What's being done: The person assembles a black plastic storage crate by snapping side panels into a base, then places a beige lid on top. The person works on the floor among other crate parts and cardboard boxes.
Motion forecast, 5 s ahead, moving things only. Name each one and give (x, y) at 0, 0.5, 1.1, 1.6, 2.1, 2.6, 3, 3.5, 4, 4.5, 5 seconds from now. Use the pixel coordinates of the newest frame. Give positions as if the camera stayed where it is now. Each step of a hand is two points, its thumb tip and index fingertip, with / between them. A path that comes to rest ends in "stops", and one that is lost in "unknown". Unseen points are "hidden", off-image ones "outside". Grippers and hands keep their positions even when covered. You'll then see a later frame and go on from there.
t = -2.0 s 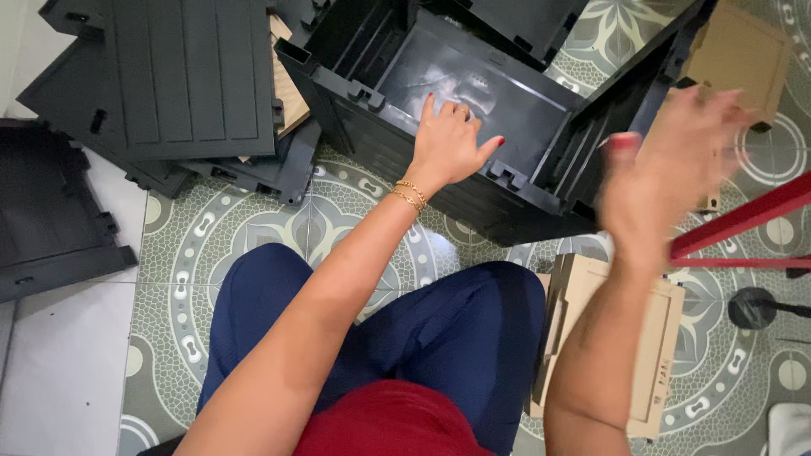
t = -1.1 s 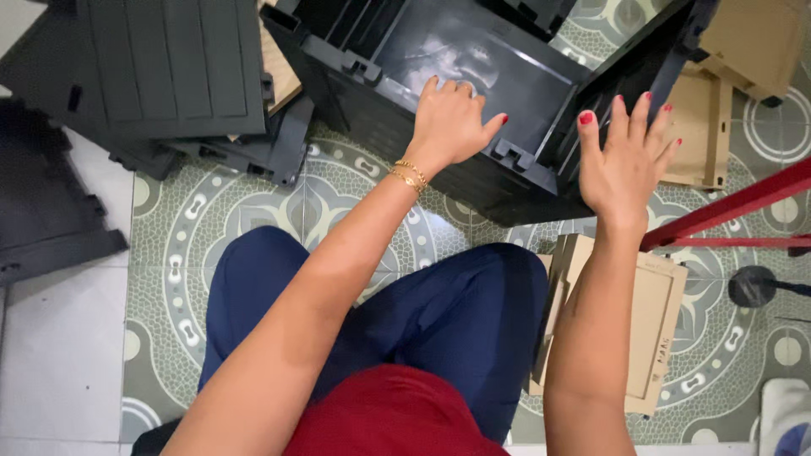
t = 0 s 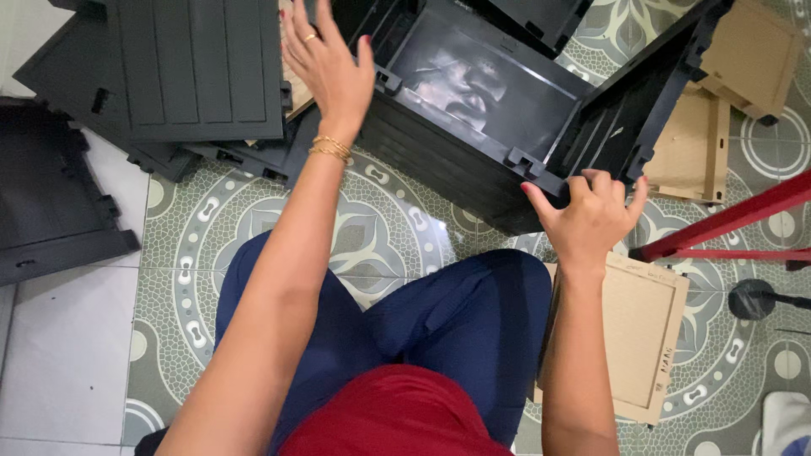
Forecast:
partly assembled black plastic crate: (488, 114) (490, 114) (495, 126) (499, 123) (505, 127) (499, 125) (490, 129) (497, 122) (493, 140) stops
black ribbed side panel: (203, 63) (203, 63) (203, 63) (203, 63) (203, 63) (203, 63) (203, 63) (203, 63) (161, 49) (73, 117) (74, 120)
left hand: (366, 37)/outside (368, 41)/(325, 17) (395, 86)/(349, 65) (390, 89)/(352, 64) (387, 85)/(351, 65) (386, 93)/(353, 65) (304, 112)/(274, 90) (289, 133)/(270, 103) (222, 108)/(199, 80) (151, 148)/(119, 133) (176, 145)/(156, 110)
right hand: (528, 189)/(570, 186) (545, 194)/(585, 191) (611, 184)/(621, 191) (680, 176)/(710, 159) (675, 188)/(686, 165) (684, 178)/(693, 173) (555, 162)/(569, 150) (430, 165)/(468, 128) (434, 171)/(473, 135) stops

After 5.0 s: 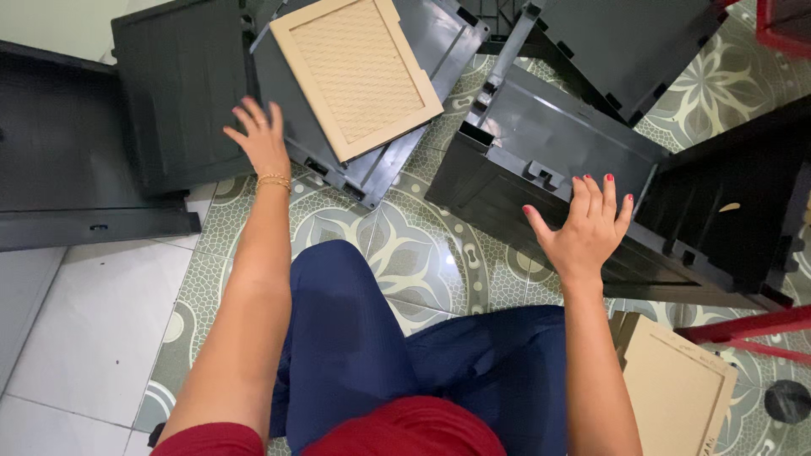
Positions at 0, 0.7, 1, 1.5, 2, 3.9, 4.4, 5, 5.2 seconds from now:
black ribbed side panel: (186, 95) (144, 54) (212, 68) (394, 105) (450, 75) outside outside outside (784, 243)
left hand: (267, 135)/(261, 100) (187, 51)/(177, 46) (174, 27)/(159, 1) (339, 77)/(352, 39) (420, 112)/(438, 82) (572, 153)/(540, 128) (562, 156)/(532, 139) (565, 160)/(529, 152) (563, 162)/(528, 152)
right hand: (528, 206)/(578, 186) (530, 206)/(580, 186) (531, 204)/(580, 184) (529, 205)/(578, 182) (525, 214)/(586, 171) outside (777, 272)/(790, 273) (730, 293)/(768, 297) (712, 298)/(750, 298)

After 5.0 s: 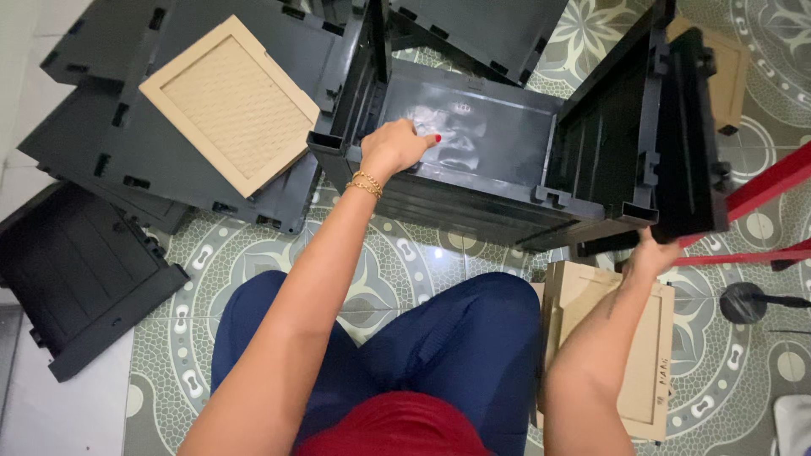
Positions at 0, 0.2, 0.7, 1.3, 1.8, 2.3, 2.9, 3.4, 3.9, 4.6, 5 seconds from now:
black ribbed side panel: (691, 139) (669, 157) (679, 167) (689, 160) stops
beige woven-pattern panel: (232, 105) (232, 105) (232, 105) (232, 105) (232, 105) (232, 105) (234, 108) (235, 8) (386, 36) (408, 52) (408, 49)
left hand: (438, 140)/(411, 140) (438, 142)/(411, 141) (436, 142)/(408, 139) (432, 135)/(412, 131) (420, 116)/(401, 87) (279, 115)/(262, 95) (287, 159)/(283, 150) (228, 42)/(216, 12) (378, 104)/(382, 81) (419, 141)/(422, 116) (424, 140)/(424, 118)
right hand: (638, 216)/(671, 210) (625, 226)/(657, 216) (639, 233)/(678, 231) (494, 118)/(513, 107) (436, 121)/(459, 117) (433, 127)/(460, 122) (430, 127)/(452, 127) (431, 123)/(450, 129) (472, 112)/(494, 85) (430, 149)/(432, 113) (433, 148)/(430, 112)

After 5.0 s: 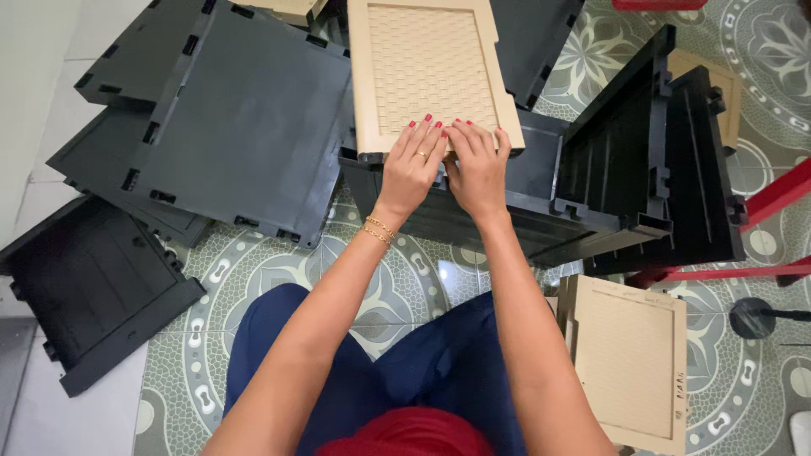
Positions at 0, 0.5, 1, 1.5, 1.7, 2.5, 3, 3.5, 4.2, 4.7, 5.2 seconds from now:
beige woven-pattern panel: (431, 70) (446, 71) (768, 94) (743, 125) (716, 137) (677, 193) (632, 254) stops
left hand: (441, 154)/(443, 133) (455, 157)/(456, 131) (467, 140)/(443, 91) (468, 142)/(442, 90) (467, 141)/(444, 91) (460, 142)/(436, 97) (459, 142)/(432, 99) (456, 142)/(422, 92) (362, 120)/(322, 95) (303, 207)/(256, 215) (273, 203)/(269, 232)
right hand: (450, 161)/(448, 128) (486, 145)/(500, 127) (768, 122)/outside (744, 188)/(777, 200) (685, 205)/(713, 216) (624, 224)/(643, 246) (704, 235)/(742, 261) (489, 114)/(505, 106) (461, 129)/(479, 117) (457, 129)/(475, 117) (455, 132)/(472, 120)

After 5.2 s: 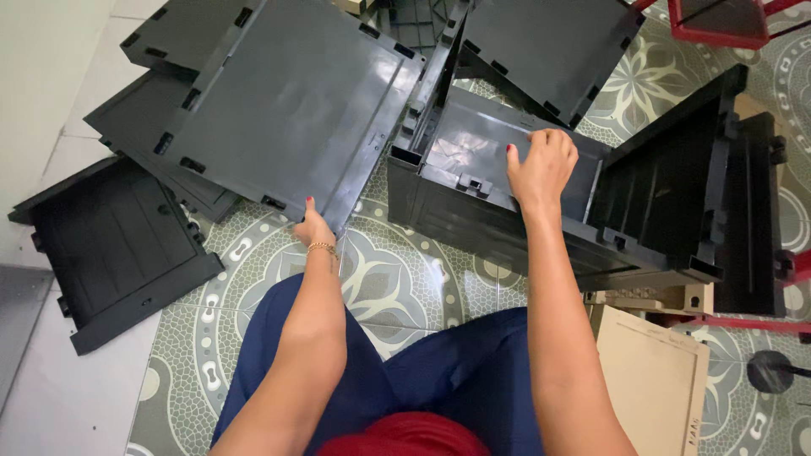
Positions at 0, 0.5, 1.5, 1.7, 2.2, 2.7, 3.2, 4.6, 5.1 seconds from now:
partly assembled black plastic crate: (535, 187) (535, 187) (545, 189) (552, 251) stops
large flat black slotted panel: (294, 108) (272, 70) (253, 33) (293, 50) (494, 65) (501, 100) (553, 101) (630, 75) (651, 103)
left hand: (309, 193)/(300, 221) (291, 134)/(269, 142) (297, 72)/(254, 57) (335, 98)/(284, 78) (433, 160)/(445, 138) (334, 29)/outside (388, 111)/(397, 104) (454, 71)/(488, 32) (500, 112)/(524, 86)
right hand: (511, 147)/(531, 137) (510, 147)/(530, 137) (507, 132)/(517, 128) (501, 119)/(481, 113) (581, 121)/(570, 110) (691, 176)/(668, 142) (766, 148)/(717, 115) (690, 147)/(712, 111) (783, 187)/(791, 134)

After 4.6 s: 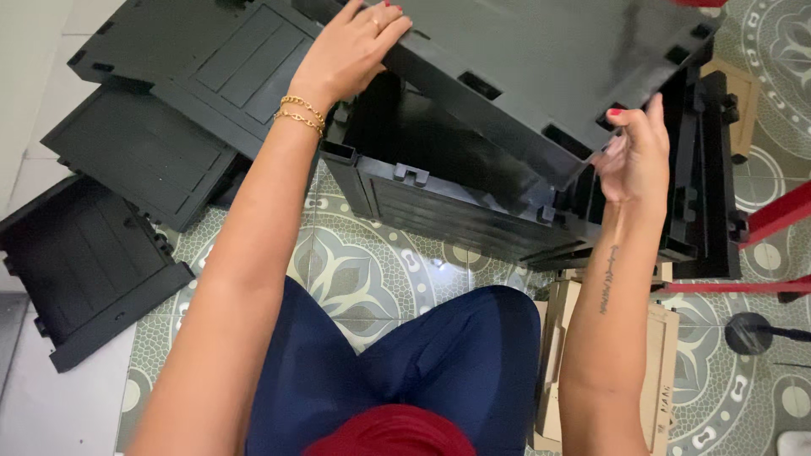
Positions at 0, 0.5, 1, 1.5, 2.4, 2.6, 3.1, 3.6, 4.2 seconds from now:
large flat black slotted panel: (545, 51) (562, 78) (531, 103) (526, 107) (520, 97) (516, 93) stops
left hand: (381, 62)/(405, 19) (420, 102)/(437, 73) (444, 186)/(461, 163) (448, 196)/(468, 176) (440, 195)/(472, 181) (442, 194)/(472, 180) (440, 194)/(472, 179) (437, 193)/(469, 180) (437, 202)/(470, 189)
right hand: (619, 119)/(643, 79) (711, 153)/(720, 96) (702, 195)/(700, 140) (714, 182)/(717, 131) (686, 187)/(698, 133) (684, 182)/(695, 129) (685, 183)/(693, 131) (683, 182)/(694, 132) (686, 176)/(700, 128)

